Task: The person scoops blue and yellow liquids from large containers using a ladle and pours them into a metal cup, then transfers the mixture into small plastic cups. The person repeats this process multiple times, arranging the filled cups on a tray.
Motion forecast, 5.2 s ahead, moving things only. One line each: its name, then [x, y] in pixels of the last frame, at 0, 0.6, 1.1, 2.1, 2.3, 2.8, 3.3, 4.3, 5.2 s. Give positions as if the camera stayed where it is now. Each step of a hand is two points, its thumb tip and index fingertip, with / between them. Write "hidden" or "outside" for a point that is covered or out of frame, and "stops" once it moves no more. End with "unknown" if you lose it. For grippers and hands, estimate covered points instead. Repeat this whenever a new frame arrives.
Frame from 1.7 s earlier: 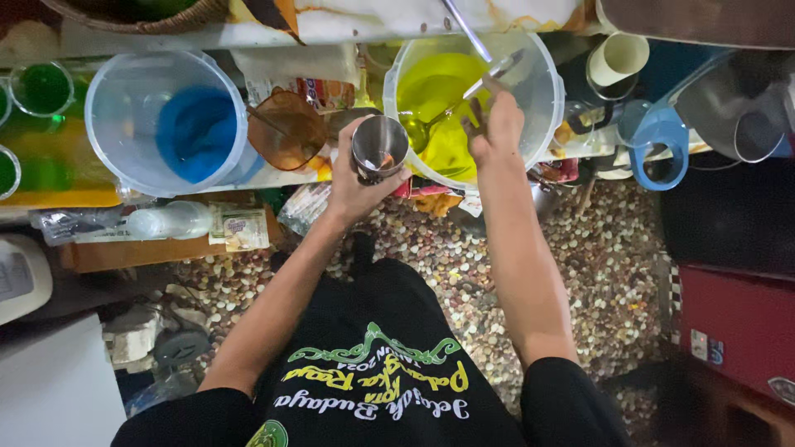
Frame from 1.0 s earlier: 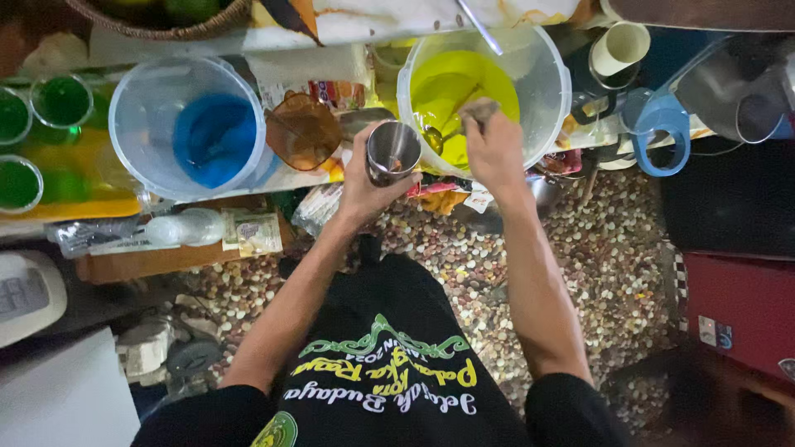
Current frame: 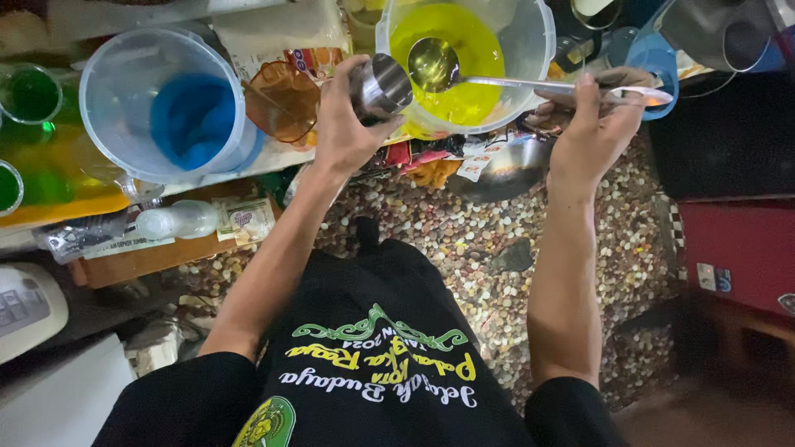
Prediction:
metal cup: [380, 88] [399, 80] [398, 80] [385, 118] [382, 117] [378, 100] [385, 98] [382, 98] [376, 98]
metal ladle: [528, 84] [513, 104] [462, 145] [472, 108] [473, 103] [511, 90] [544, 70] [512, 102] [495, 93]
left hand: [402, 121]/[364, 57] [418, 113]/[383, 46] [422, 108]/[381, 51] [409, 140]/[368, 89] [405, 141]/[366, 87] [403, 127]/[356, 79] [408, 126]/[367, 71] [409, 116]/[359, 68] [401, 123]/[357, 72]
right hand: [591, 78]/[606, 73] [547, 111]/[548, 97] [469, 160]/[462, 149] [471, 113]/[468, 112] [477, 105]/[482, 99] [524, 88]/[541, 83] [560, 67]/[586, 59] [520, 117]/[530, 120] [509, 92]/[523, 87]

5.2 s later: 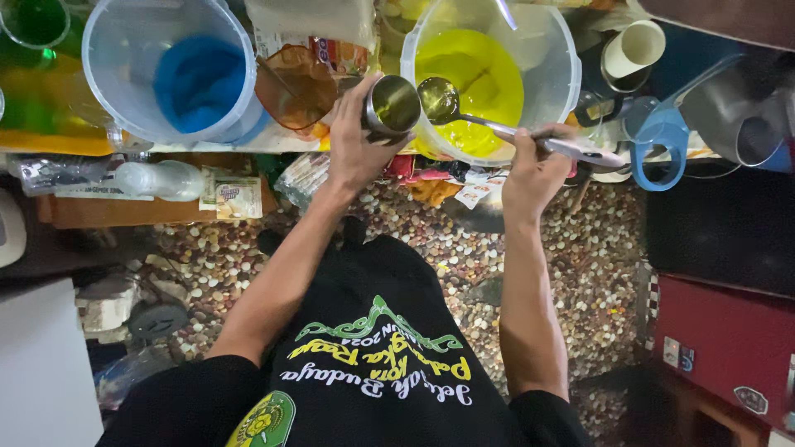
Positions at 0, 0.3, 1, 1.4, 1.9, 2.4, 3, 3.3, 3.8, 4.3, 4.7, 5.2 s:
metal cup: [390, 107] [390, 112] [386, 112] [362, 101] [183, 127] [48, 152] [52, 132] [53, 133] [52, 133] [57, 137] [59, 143] [75, 152]
metal ladle: [509, 130] [518, 130] [512, 123] [422, 166] [330, 84] [149, 94] [184, 92] [201, 88] [201, 58] [58, 105] [42, 148] [174, 95]
left hand: [409, 137]/[377, 76] [409, 140]/[376, 79] [409, 143]/[376, 78] [390, 133]/[345, 72] [239, 146]/[142, 91] [106, 164]/outside [105, 150]/[3, 105] [106, 151]/[5, 108] [107, 154]/outside [111, 156]/[3, 114] [113, 156]/[17, 131] [130, 164]/[27, 133]
right hand: [522, 133]/[538, 131] [533, 131]/[550, 134] [522, 121]/[542, 123] [424, 198]/[437, 194] [352, 95]/[368, 91] [151, 100]/[144, 100] [195, 91]/[201, 84] [218, 83]/[225, 84] [217, 46]/[229, 41] [61, 106]/[84, 112] [84, 166]/[83, 172] [187, 97]/[174, 97]

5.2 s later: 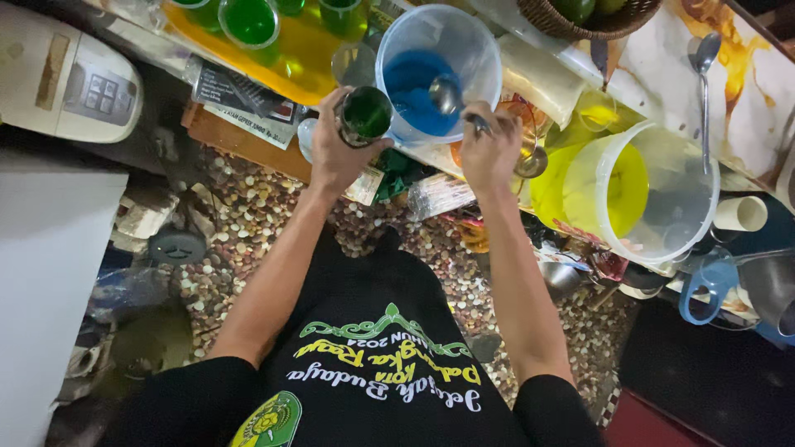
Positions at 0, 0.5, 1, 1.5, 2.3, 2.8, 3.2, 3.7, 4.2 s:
metal cup: [363, 115] [362, 118] [360, 106] [357, 101] [353, 109] [357, 117] [350, 109] [357, 103] [357, 93]
metal ladle: [465, 112] [468, 118] [502, 112] [459, 101] [475, 107] [447, 119] [476, 118] [485, 109] [436, 110]
left hand: [390, 141]/[346, 88] [386, 143]/[345, 92] [385, 132]/[343, 80] [384, 125]/[331, 74] [382, 131]/[337, 82] [383, 140]/[343, 88] [375, 133]/[335, 80] [384, 127]/[341, 74] [384, 117]/[338, 65]
right hand: [470, 116]/[468, 114] [482, 116]/[496, 115] [521, 109]/[537, 117] [466, 104]/[475, 110] [485, 125]/[483, 123] [449, 119]/[456, 121] [493, 121]/[507, 123] [504, 110]/[519, 114] [440, 129]/[444, 141]

